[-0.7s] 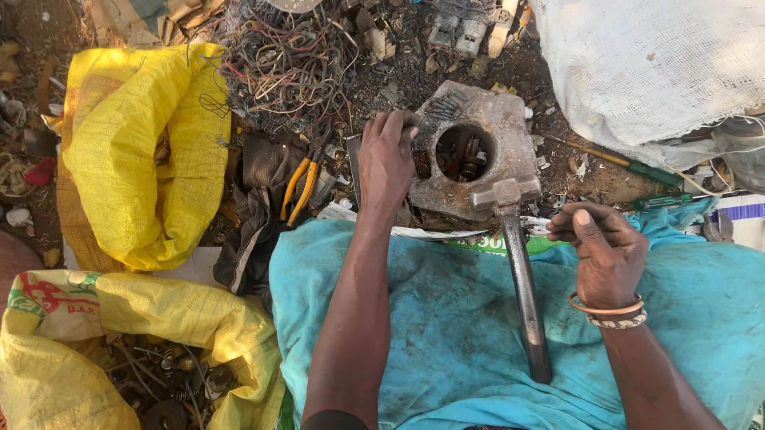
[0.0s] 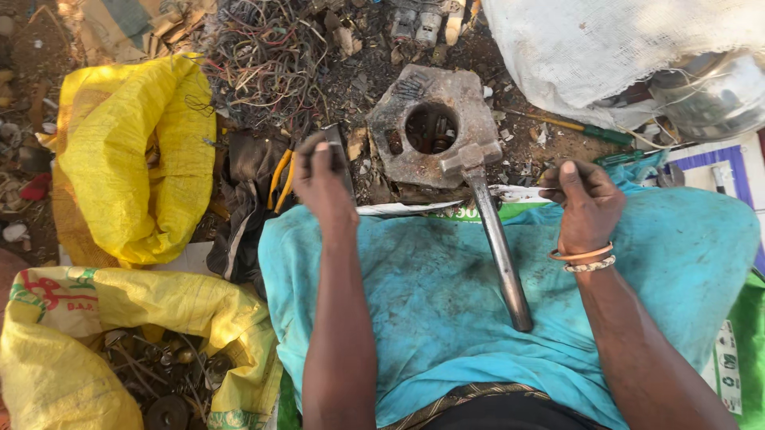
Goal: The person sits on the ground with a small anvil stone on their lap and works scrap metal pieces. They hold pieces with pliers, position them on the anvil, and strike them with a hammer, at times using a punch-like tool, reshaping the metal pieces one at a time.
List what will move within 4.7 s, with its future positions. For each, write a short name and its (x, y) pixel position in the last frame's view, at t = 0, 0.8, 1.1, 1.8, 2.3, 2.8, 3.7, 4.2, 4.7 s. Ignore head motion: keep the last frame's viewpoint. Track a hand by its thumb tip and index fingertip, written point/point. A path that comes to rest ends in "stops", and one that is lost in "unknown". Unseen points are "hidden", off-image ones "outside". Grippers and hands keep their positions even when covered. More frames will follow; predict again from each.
yellow-handled pliers: (286, 170) (286, 170) (295, 174) (361, 135) (543, 182) (508, 201) (498, 222) (492, 222) (518, 189)
small scrap metal piece: hidden (251, 182) (241, 203) hidden hidden hidden hidden hidden hidden
short red wire: hidden hidden hidden (359, 89) (428, 127) (487, 161) (458, 160) hidden hidden
left hand: (324, 146)/(322, 139) (256, 183)/(245, 179) (249, 200)/(236, 203) (259, 150)/(246, 146) (397, 150)/(409, 139) (484, 174)/(467, 167) (446, 174)/(447, 161) (205, 193)/(191, 190) (432, 154)/(438, 138)
right hand: (571, 165)/(563, 166) (340, 203)/(338, 168) (336, 184)/(344, 163) (456, 154)/(454, 113) (518, 194)/(501, 159) (488, 211)/(471, 180) (503, 228)/(474, 209) (505, 228)/(478, 211) (519, 195)/(498, 174)

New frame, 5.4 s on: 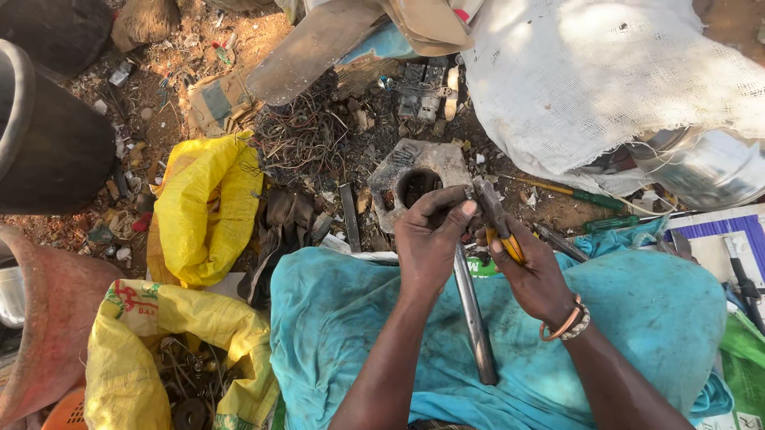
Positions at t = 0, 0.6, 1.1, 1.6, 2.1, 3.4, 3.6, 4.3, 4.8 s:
yellow-handled pliers: (497, 219) (499, 224) (498, 226) (499, 237) (489, 238) (496, 245) (494, 241) (491, 247) (500, 237)
small scrap metal piece: (471, 199) (480, 203) (473, 200) (472, 207) (464, 209) (468, 221) (461, 216) (466, 213) (457, 215)
left hand: (469, 206)/(467, 192) (478, 209)/(474, 201) (471, 208)/(468, 213) (474, 215)/(474, 226) (461, 216)/(459, 219) (454, 218)/(461, 246) (455, 220)/(460, 235) (461, 211)/(446, 229) (439, 228)/(446, 236)
right hand: (491, 244)/(485, 221) (491, 243)/(491, 213) (488, 247)/(495, 210) (484, 252)/(494, 228) (483, 256)/(485, 221) (496, 258)/(503, 231) (489, 253)/(503, 231) (474, 264)/(489, 246) (489, 257)/(494, 248)

